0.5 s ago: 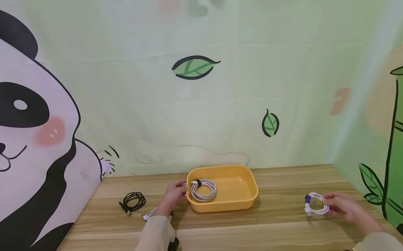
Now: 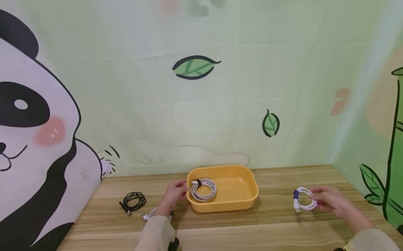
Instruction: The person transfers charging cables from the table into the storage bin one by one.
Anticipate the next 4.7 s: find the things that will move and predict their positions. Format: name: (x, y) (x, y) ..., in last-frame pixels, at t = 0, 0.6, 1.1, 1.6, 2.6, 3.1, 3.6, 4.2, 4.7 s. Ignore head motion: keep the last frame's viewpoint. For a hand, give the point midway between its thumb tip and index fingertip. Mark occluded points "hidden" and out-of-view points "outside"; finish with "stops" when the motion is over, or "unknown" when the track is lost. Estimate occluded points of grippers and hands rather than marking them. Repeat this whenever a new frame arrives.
small white coiled cable with blue strap: (305, 199) (292, 196) (282, 192) (273, 188) (254, 183) (248, 182) (243, 180) (235, 180) (230, 182)
right hand: (297, 190) (284, 187) (276, 182) (268, 178) (253, 173) (247, 173) (243, 172) (235, 172) (231, 173)

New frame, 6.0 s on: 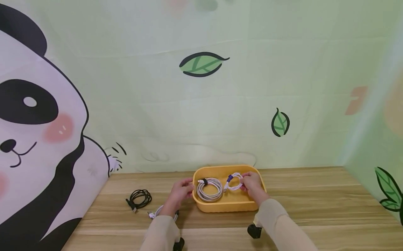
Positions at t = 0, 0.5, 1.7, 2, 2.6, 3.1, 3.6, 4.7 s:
right hand: (235, 174) (234, 175) (234, 177) (234, 177) (234, 178) (235, 178) (235, 175) (241, 164)

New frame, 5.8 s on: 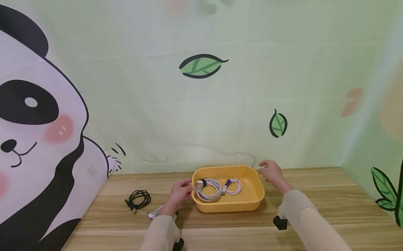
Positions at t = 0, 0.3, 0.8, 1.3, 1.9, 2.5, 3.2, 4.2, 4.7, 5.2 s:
left hand: (192, 179) (192, 179) (192, 179) (192, 179) (191, 179) (192, 179) (192, 177) (182, 180) (174, 187) (169, 192)
right hand: (252, 165) (253, 167) (253, 170) (252, 173) stops

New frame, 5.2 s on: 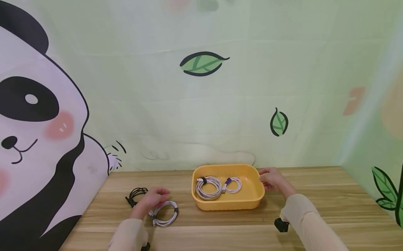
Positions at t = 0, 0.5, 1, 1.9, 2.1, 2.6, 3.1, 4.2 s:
white coiled cable with dark gray strap: (164, 213) (164, 213) (164, 213) (167, 212) (166, 213) (164, 212) (167, 212) (175, 206)
left hand: (170, 190) (166, 191) (165, 195) (166, 199) (165, 199) (164, 199) (165, 197) (170, 194)

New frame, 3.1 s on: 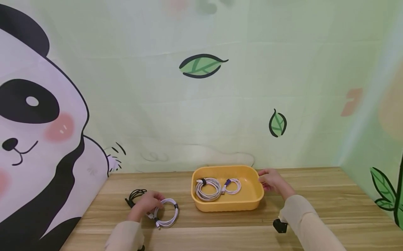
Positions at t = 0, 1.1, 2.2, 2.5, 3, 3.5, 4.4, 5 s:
white coiled cable with dark gray strap: (166, 213) (174, 207) (192, 198) (197, 195) (207, 189) (213, 186) (220, 185) (227, 187)
left hand: (164, 198) (170, 195) (185, 186) (189, 184) (197, 179) (202, 176) (210, 177) (217, 179)

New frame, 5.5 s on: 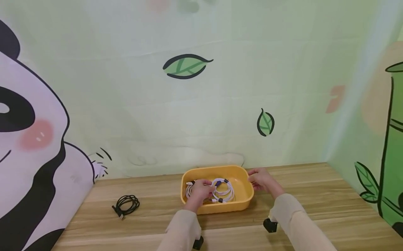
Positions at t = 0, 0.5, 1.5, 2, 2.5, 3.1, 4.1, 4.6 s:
white coiled cable with dark gray strap: (222, 190) (226, 192) (231, 192) (235, 192) (237, 192) stops
left hand: (211, 181) (215, 183) (221, 184) (223, 186) (224, 187) (226, 189) (221, 181) (219, 178)

